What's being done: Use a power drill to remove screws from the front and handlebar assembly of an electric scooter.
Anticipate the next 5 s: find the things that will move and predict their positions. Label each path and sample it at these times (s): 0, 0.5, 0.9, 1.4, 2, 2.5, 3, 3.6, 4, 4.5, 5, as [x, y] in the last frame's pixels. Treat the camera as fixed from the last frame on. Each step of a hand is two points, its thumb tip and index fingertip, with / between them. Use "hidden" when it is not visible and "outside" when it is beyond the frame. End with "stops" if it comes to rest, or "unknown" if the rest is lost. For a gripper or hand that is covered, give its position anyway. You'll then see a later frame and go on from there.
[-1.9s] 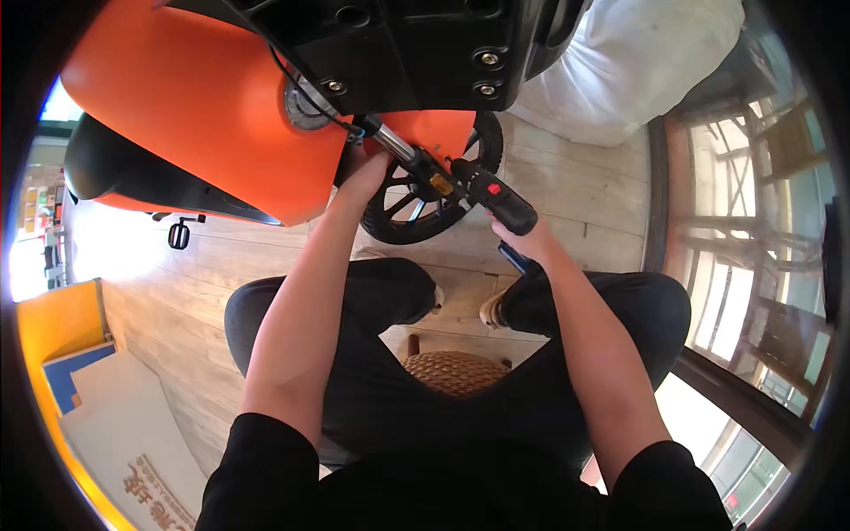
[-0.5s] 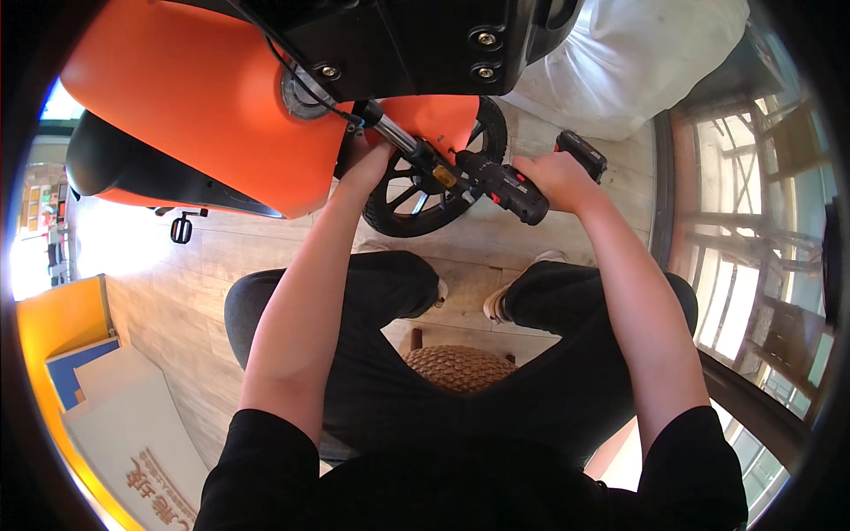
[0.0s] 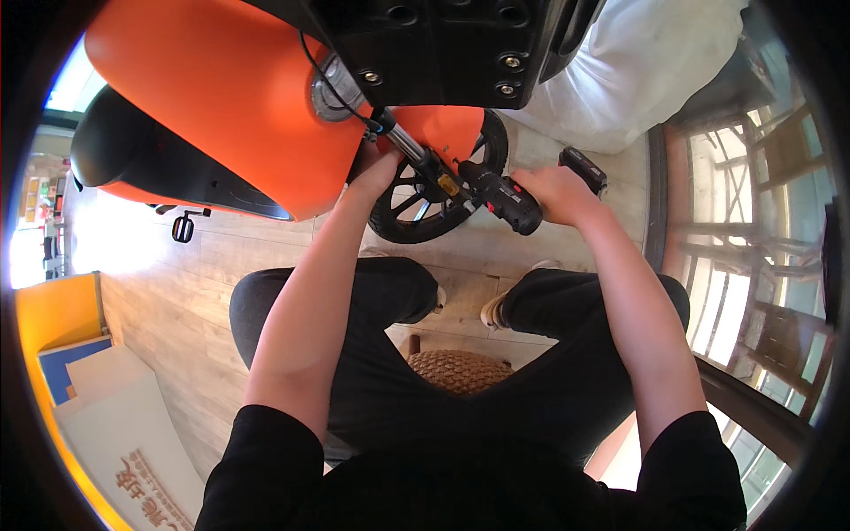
black cordless power drill: [514, 198] [556, 211] [576, 205] [532, 207] [510, 211] [518, 201] [514, 202] [527, 201] [514, 208] [510, 200] [509, 199]
left hand: [407, 139]/[399, 127] [412, 140]/[389, 121] [396, 157]/[385, 155] [406, 158]/[389, 145] [420, 144]/[416, 140] stops
right hand: [532, 199]/[521, 185] [564, 213]/[553, 199] [565, 224]/[566, 214] [511, 220]/[506, 213] [492, 233]/[489, 218] [498, 221]/[492, 208] [495, 221]/[493, 217] [504, 201]/[500, 214] [494, 211]/[485, 215] [489, 208]/[483, 209] [492, 211]/[484, 207]

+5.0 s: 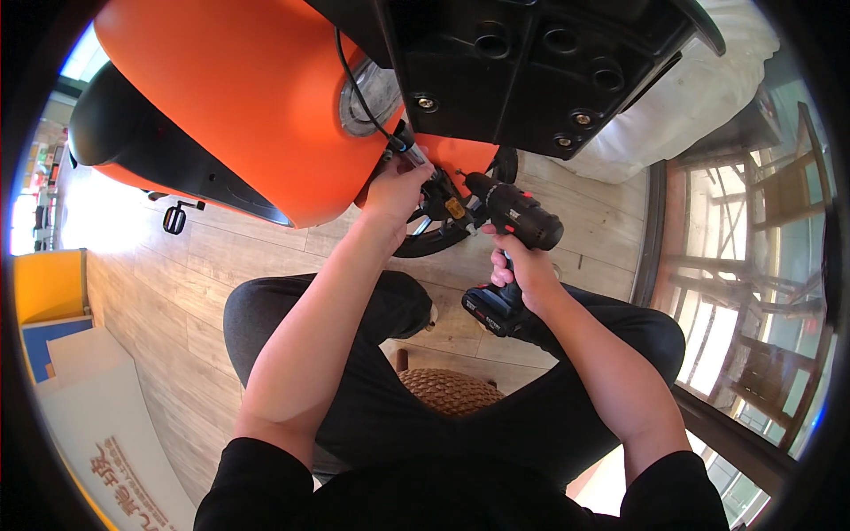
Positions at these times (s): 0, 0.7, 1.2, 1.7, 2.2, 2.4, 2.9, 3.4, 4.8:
black cordless power drill: [514, 227] [515, 227] [513, 227] [513, 228] [509, 232] [501, 234] stops
right hand: [496, 238]/[488, 232] [496, 240]/[487, 234] [495, 240]/[485, 233] [497, 239]/[486, 232] [490, 238]/[480, 234] [482, 243]/[475, 239] [477, 240]/[475, 239] stops

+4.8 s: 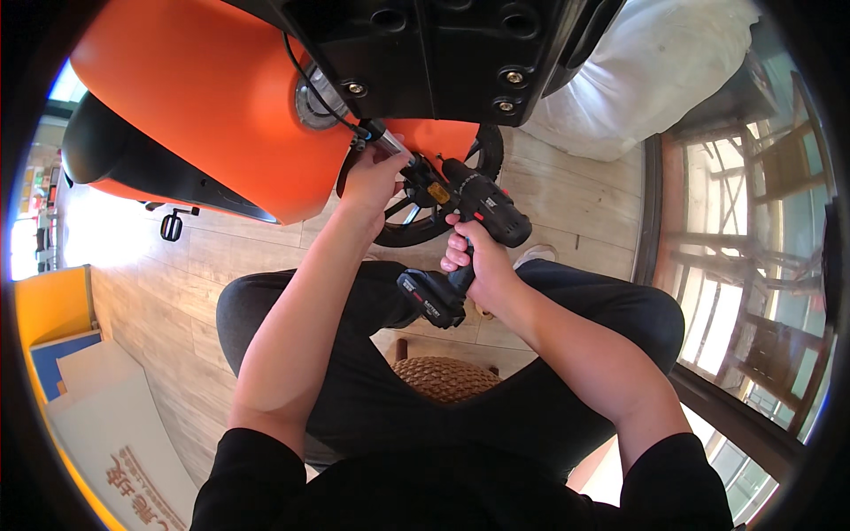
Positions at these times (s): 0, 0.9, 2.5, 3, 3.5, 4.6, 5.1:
black cordless power drill: [481, 218] [481, 219] [486, 220] [488, 222] [491, 221] [530, 260] [527, 254]
small metal screw: [440, 157] [440, 157] [439, 156] [440, 157] [439, 157] [450, 184] [434, 183]
left hand: [404, 153]/[401, 141] [404, 153]/[401, 140] [405, 155]/[401, 141] [406, 154]/[401, 141] [407, 154]/[402, 142] [434, 161]/[455, 167] [422, 166]/[436, 163]
right hand: [457, 225]/[455, 223] [457, 226]/[455, 223] [463, 227]/[460, 226] [465, 229]/[462, 227] [470, 229]/[459, 222] [516, 282]/[493, 267] [511, 278]/[485, 263]

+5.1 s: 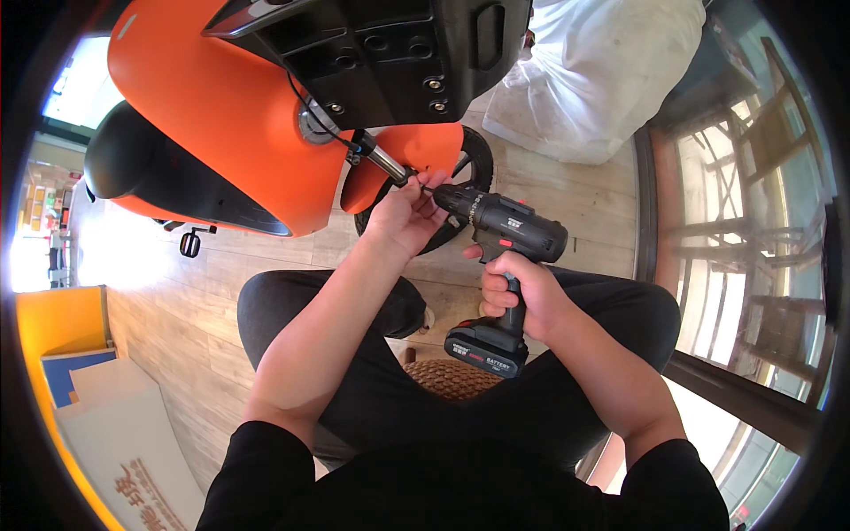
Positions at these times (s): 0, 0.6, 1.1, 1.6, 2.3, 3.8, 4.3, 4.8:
black cordless power drill: [509, 243] [507, 237] [510, 234] [524, 226] [522, 224] [513, 220] stops
small metal screw: [424, 189] [425, 185] [426, 183] [446, 171] [440, 168] [442, 163] [432, 171] [434, 172]
left hand: [415, 177]/[427, 173] [413, 177]/[424, 173] [414, 175]/[425, 171] [434, 167]/[446, 168] [424, 162]/[436, 163] [429, 164]/[441, 170] [452, 173]/[487, 193] [473, 185]/[494, 200]
right hand: [494, 265]/[472, 255] [490, 262]/[469, 252] [493, 258]/[470, 248] [510, 249]/[485, 238] [515, 243]/[485, 231] [497, 244]/[495, 248] [491, 242]/[488, 244] [502, 236]/[492, 237]

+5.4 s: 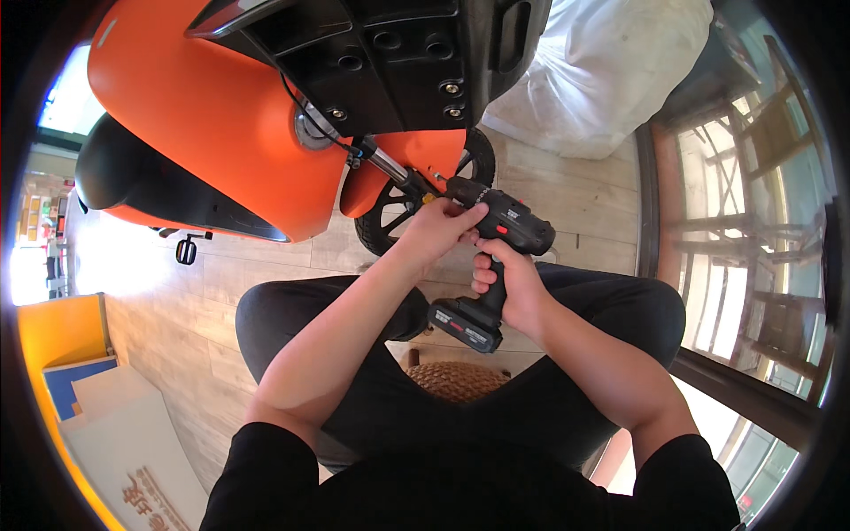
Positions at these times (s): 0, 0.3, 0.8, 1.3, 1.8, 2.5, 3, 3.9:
black cordless power drill: [501, 232] [497, 222] [489, 217] [487, 216] stops
left hand: [481, 204]/[466, 217] [427, 194]/[399, 203] [401, 158]/[391, 171] [396, 156]/[388, 170] [393, 157]/[387, 169] stops
right hand: [482, 243]/[479, 242] [479, 231]/[474, 229] [471, 226]/[467, 226] [468, 221]/[466, 222] [458, 223]/[456, 219] [466, 226]/[465, 226] stops

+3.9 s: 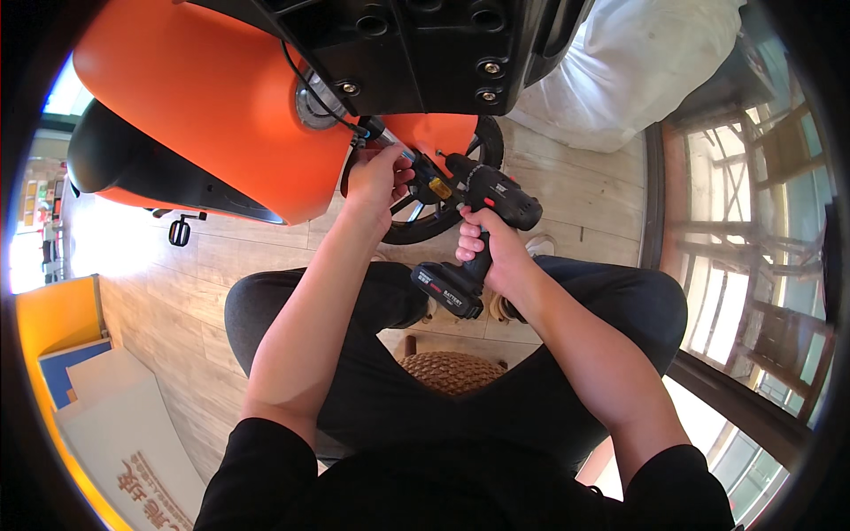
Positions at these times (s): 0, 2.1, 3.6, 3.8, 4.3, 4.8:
black cordless power drill: [489, 206] [488, 205] [495, 204] [491, 203] [501, 212] [516, 164]
left hand: [397, 147]/[393, 151] [399, 147]/[394, 151] [400, 149]/[396, 151] [400, 148]/[396, 151] [397, 147]/[390, 146] [522, 414]/[496, 394]
right hand: [468, 214]/[469, 215] [466, 213]/[467, 211] [487, 222]/[491, 200] [490, 218]/[490, 196] [507, 229]/[511, 210] [518, 200]/[524, 182]

